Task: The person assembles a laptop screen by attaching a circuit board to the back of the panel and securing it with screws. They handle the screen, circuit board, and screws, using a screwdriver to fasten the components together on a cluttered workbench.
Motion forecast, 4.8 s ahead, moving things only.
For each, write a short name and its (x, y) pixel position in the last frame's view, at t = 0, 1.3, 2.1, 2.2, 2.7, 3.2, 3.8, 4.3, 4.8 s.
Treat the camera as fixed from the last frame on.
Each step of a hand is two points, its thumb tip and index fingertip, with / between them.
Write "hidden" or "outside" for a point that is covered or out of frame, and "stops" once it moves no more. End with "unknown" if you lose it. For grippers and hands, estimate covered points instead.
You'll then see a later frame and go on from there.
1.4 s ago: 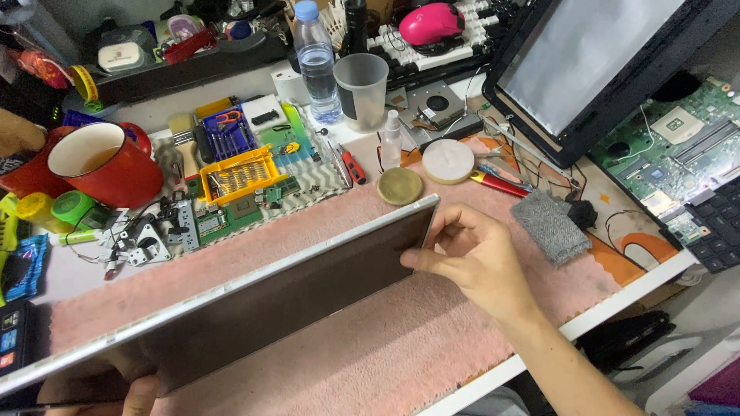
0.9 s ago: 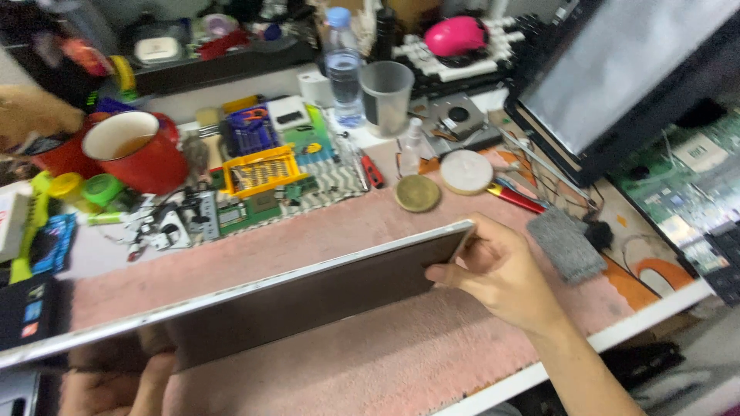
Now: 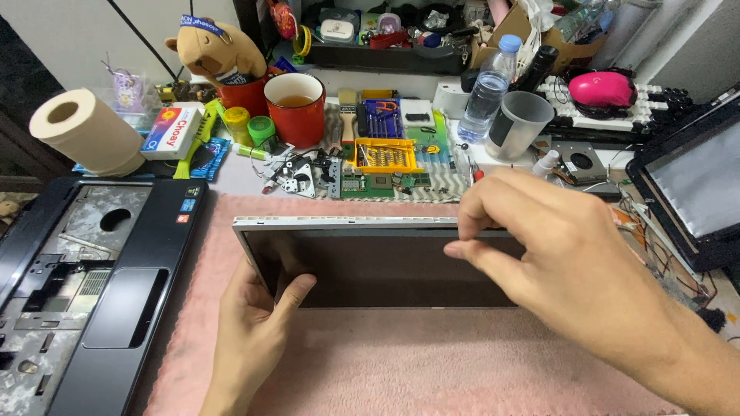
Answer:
left hand: (310, 278)/(298, 250) (308, 283)/(291, 257) (307, 279)/(290, 252) (308, 279)/(292, 254) (308, 281)/(290, 251) (306, 282)/(282, 257) (306, 276)/(276, 230) (302, 281)/(273, 247) (304, 279)/(280, 247)
right hand: (453, 244)/(480, 240) (537, 253)/(556, 221) (535, 228)/(558, 220) (534, 230)/(557, 220) (544, 233)/(545, 227) (549, 250)/(569, 216) (574, 242)/(608, 215) (575, 240)/(605, 219) (587, 247)/(601, 220)

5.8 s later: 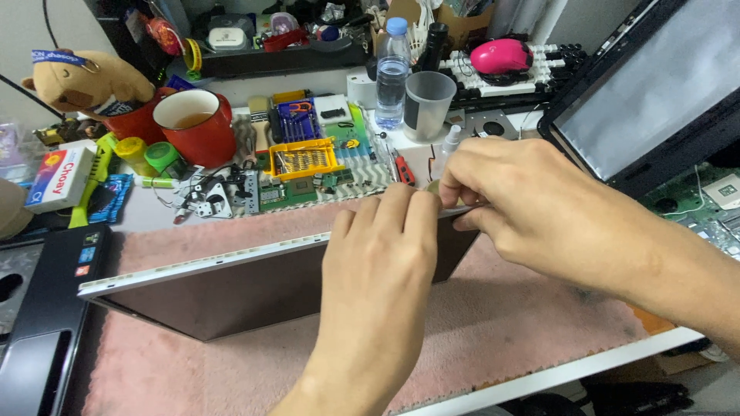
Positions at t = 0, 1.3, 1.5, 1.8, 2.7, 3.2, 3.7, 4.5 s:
laptop LCD panel: (289, 289) (294, 346) (305, 342) (318, 347) (325, 355) (327, 354) (328, 357) (270, 309)
thin metal screen frame with label flap: (289, 284) (294, 346) (305, 342) (318, 347) (325, 355) (327, 354) (328, 357) (270, 309)
small silver screwdriver: (391, 159) (378, 147) (416, 183) (503, 264) (520, 372) (481, 362) (499, 353) (532, 211)
left hand: (401, 241)/(425, 225) (424, 338)/(426, 348) (436, 364)/(436, 363) (440, 374)/(445, 386) (442, 387)/(444, 388) (443, 381)/(443, 385) (446, 382)/(440, 386) (387, 287)/(408, 256)
right hand: (476, 213)/(463, 205) (382, 159)/(386, 170) (412, 166)/(413, 172) (521, 292)/(514, 272) (510, 373)/(490, 368) (479, 369)/(477, 367) (485, 361)/(480, 364) (517, 221)/(477, 216)

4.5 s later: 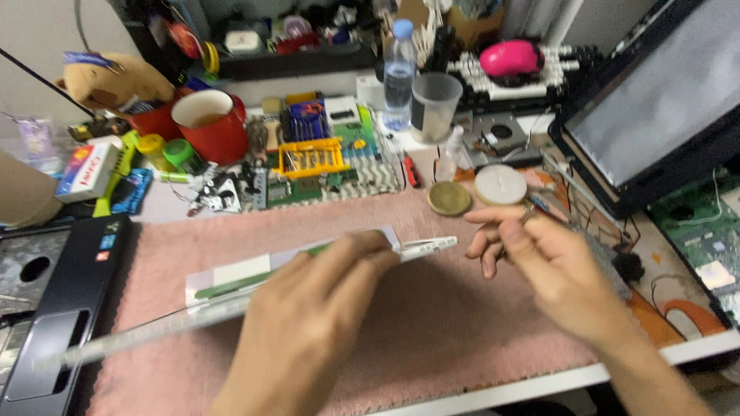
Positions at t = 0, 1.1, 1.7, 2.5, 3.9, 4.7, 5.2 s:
laptop LCD panel: (260, 298) (227, 241) (284, 229) (338, 301) (333, 296) (328, 289) (333, 286)
thin metal screen frame with label flap: (260, 298) (224, 241) (283, 229) (338, 305) (332, 300) (326, 293) (332, 291)
small silver screwdriver: (523, 217) (462, 203) (428, 217) (470, 249) (433, 211) (438, 220) (452, 242)
left hand: (371, 284)/(393, 255) (352, 184)/(326, 187) (154, 257)/(95, 222) (202, 323)/(209, 319) (212, 316)/(219, 315) (204, 312)/(206, 323) (202, 321)/(205, 311)
right hand: (506, 227)/(470, 221) (428, 178)/(432, 172) (407, 225)/(417, 203) (455, 254)/(479, 276) (426, 222)/(446, 237) (428, 229)/(448, 241) (435, 245)/(471, 261)

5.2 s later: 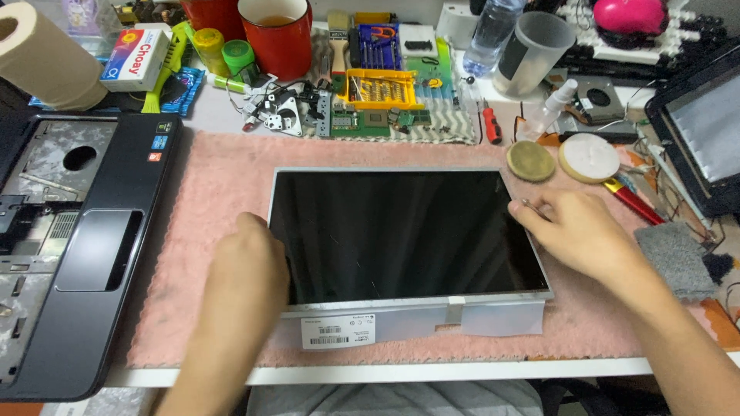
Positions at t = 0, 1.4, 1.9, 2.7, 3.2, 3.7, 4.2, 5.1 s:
thin metal screen frame with label flap: (399, 238) (402, 242) (403, 259) (397, 259) (396, 253) (403, 238) (400, 231) (379, 217)
small silver screwdriver: (535, 209) (541, 265) (574, 300) (561, 300) (570, 297) (552, 275) (546, 267) (534, 253)
left hand: (262, 245)/(263, 235) (261, 283)/(256, 298) (263, 313)/(258, 312) (249, 311)/(245, 309) (247, 336)/(241, 317) (240, 314)/(240, 291) (219, 314)/(227, 299) (239, 265)/(249, 246)
right hand: (515, 209)/(552, 233) (528, 267)/(539, 281) (546, 299)/(551, 295) (551, 297)/(561, 296) (553, 294)/(559, 291) (532, 263)/(537, 261) (534, 259)/(535, 257) (520, 252)/(522, 243)

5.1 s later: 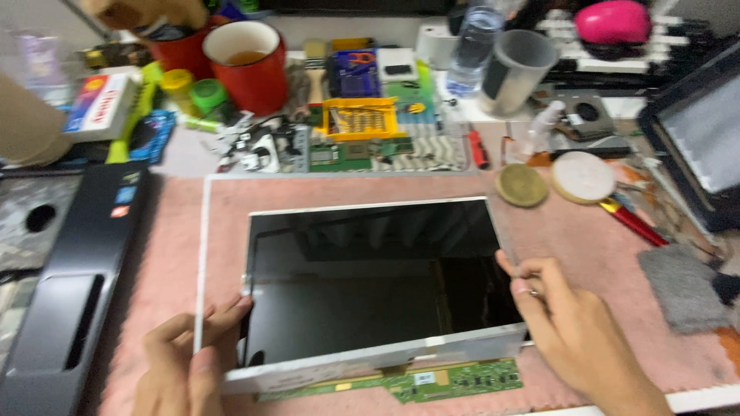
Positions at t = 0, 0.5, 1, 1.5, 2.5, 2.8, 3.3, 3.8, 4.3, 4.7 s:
thin metal screen frame with label flap: (361, 268) (362, 265) (387, 272) (402, 274) (379, 279) (381, 287) (394, 273) (397, 270) (390, 270) (384, 271)
small silver screwdriver: (533, 292) (540, 294) (585, 304) (582, 347) (589, 358) (591, 362) (594, 364) (598, 360) (591, 354) (590, 351)
left hand: (201, 346)/(217, 314) (206, 335)/(212, 321) (205, 373)/(212, 334) (252, 394)/(233, 356) (249, 396)/(223, 341) (228, 376)/(209, 337) (234, 400)/(228, 361) (218, 393)/(215, 372) (217, 396)/(214, 373) (221, 388)/(212, 370)
right hand: (518, 292)/(520, 281) (524, 290)/(528, 284) (559, 308)/(541, 279) (547, 346)/(545, 313) (546, 357)/(541, 329) (546, 361)/(542, 334) (547, 360)/(546, 333) (549, 358)/(556, 332) (547, 356)/(545, 329) (546, 353)/(544, 322)

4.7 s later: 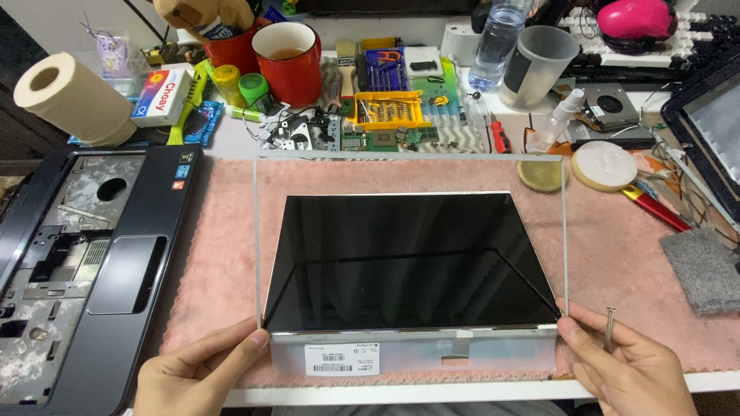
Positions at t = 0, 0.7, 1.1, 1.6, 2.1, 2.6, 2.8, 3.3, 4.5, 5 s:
thin metal screen frame with label flap: (410, 246) (403, 248) (400, 249) (403, 252) (410, 259) (414, 259) (414, 258) (412, 259) (403, 266) (407, 270)
small silver screwdriver: (609, 329) (607, 328) (610, 333) (612, 340) (602, 341) (603, 338) (603, 335) (601, 335) (576, 289) (566, 272)
left hand: (264, 338)/(256, 324) (264, 338)/(254, 324) (260, 340)/(251, 326) (258, 341)/(253, 326) (256, 344)/(255, 323) (256, 340)/(256, 324) (257, 338)/(256, 324) (254, 336)/(252, 319) (261, 311)/(266, 312) (260, 311)/(261, 320)
right hand: (565, 330)/(564, 302) (567, 330)/(563, 307) (570, 349)/(560, 309) (570, 350)/(562, 310) (564, 343)/(559, 310) (562, 342)/(556, 308) (563, 342)/(557, 306) (559, 343)/(555, 307) (547, 299)/(540, 286) (540, 281)/(553, 297)

